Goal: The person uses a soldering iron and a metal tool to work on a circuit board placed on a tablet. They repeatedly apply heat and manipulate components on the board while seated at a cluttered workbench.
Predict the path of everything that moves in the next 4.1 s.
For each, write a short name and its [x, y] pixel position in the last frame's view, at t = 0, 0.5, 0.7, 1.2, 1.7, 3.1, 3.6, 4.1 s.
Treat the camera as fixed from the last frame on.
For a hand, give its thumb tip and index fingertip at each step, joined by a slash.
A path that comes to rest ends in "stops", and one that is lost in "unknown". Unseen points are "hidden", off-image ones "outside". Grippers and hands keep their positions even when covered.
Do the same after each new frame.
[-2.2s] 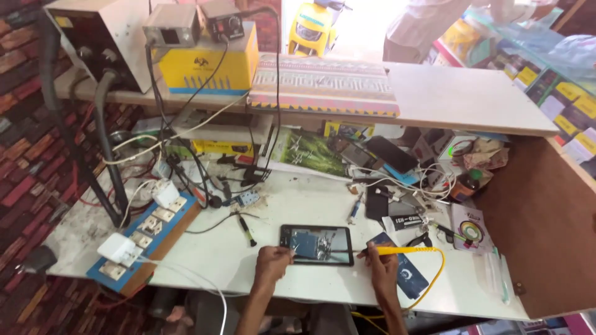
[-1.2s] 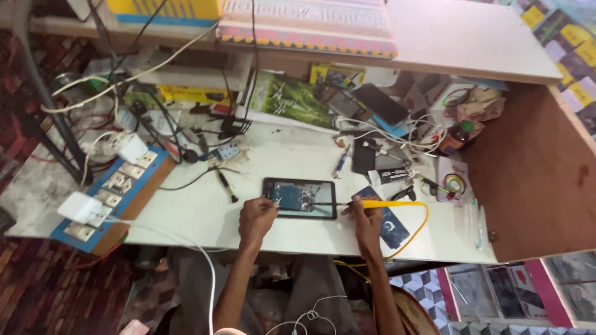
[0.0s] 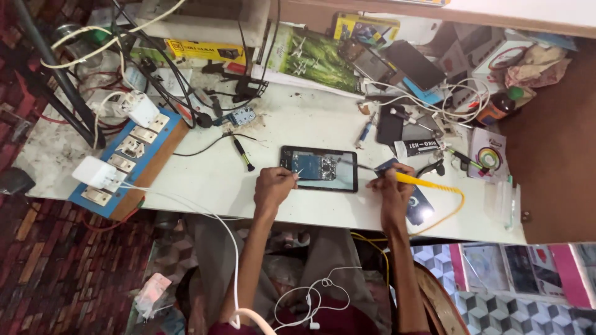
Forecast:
yellow soldering iron: [402, 178] [366, 179] [366, 183] [369, 183] [378, 183] [369, 163] [375, 177] [384, 187]
metal tweezers: [298, 173] [276, 171] [271, 170] [270, 171] [284, 173] [293, 175] [301, 175] [301, 179]
left hand: [296, 176]/[295, 181] [274, 175]/[274, 184] [270, 173]/[269, 182] [268, 174]/[266, 177] [283, 176]/[279, 178] [293, 179]/[289, 179] [302, 177]/[298, 180] [301, 182]/[299, 186]
right hand: [389, 173]/[390, 169] [354, 177]/[354, 178] [355, 174]/[352, 178] [360, 174]/[359, 182] [365, 175]/[366, 184] [349, 155]/[360, 166] [359, 173]/[364, 178] [373, 177]/[367, 188]

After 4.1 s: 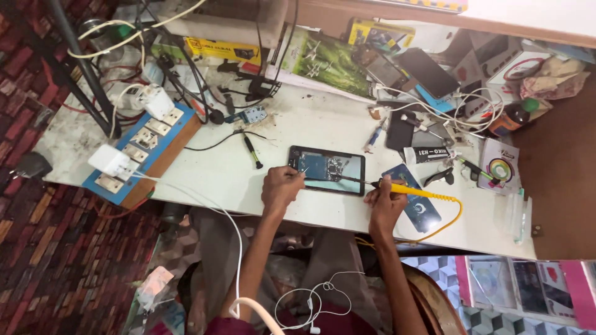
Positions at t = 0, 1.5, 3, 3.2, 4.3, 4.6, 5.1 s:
yellow soldering iron: [399, 189] [391, 188] [374, 185] [371, 187] [360, 181] [360, 180] [376, 187]
metal tweezers: [304, 172] [290, 170] [277, 170] [276, 170] [269, 166] stops
left hand: [303, 176]/[301, 180] [289, 173]/[288, 180] [278, 176]/[274, 177] [276, 175]/[272, 175] [269, 170]/[265, 171] stops
right hand: [386, 176]/[378, 188] [379, 175]/[376, 187] [360, 173]/[359, 183] [354, 180]/[357, 183] [345, 170]/[347, 177] [344, 169]/[345, 172] [368, 175]/[365, 168]

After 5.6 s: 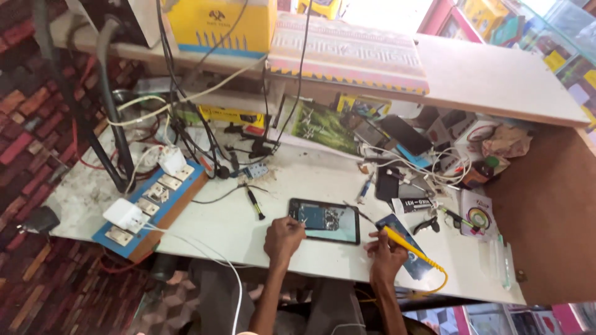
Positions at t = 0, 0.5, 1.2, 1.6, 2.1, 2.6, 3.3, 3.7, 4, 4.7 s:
yellow soldering iron: [395, 236] [399, 241] [390, 242] [382, 242] [381, 241] [385, 242] [394, 246] stops
right hand: [385, 229]/[384, 227] [390, 231]/[385, 236] [378, 229]/[372, 239] [369, 230]/[367, 240] [370, 231]/[365, 238] [372, 231]/[369, 240] [381, 232]/[378, 241] stops

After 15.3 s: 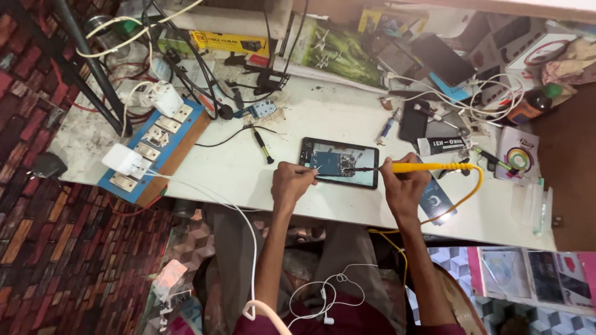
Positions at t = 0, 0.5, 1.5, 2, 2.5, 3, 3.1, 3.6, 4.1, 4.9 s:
yellow soldering iron: [402, 167] [413, 162] [418, 184] [418, 184] [415, 184] [420, 184] [420, 185] [419, 183] [421, 179] [430, 186]
right hand: [387, 160]/[395, 173] [394, 155]/[396, 163] [405, 171]/[403, 182] [405, 172]/[402, 183] [401, 174]/[397, 184] [407, 173]/[404, 185] [406, 172]/[404, 184] [405, 172]/[398, 187] [408, 173]/[412, 167] [417, 173]/[413, 179]

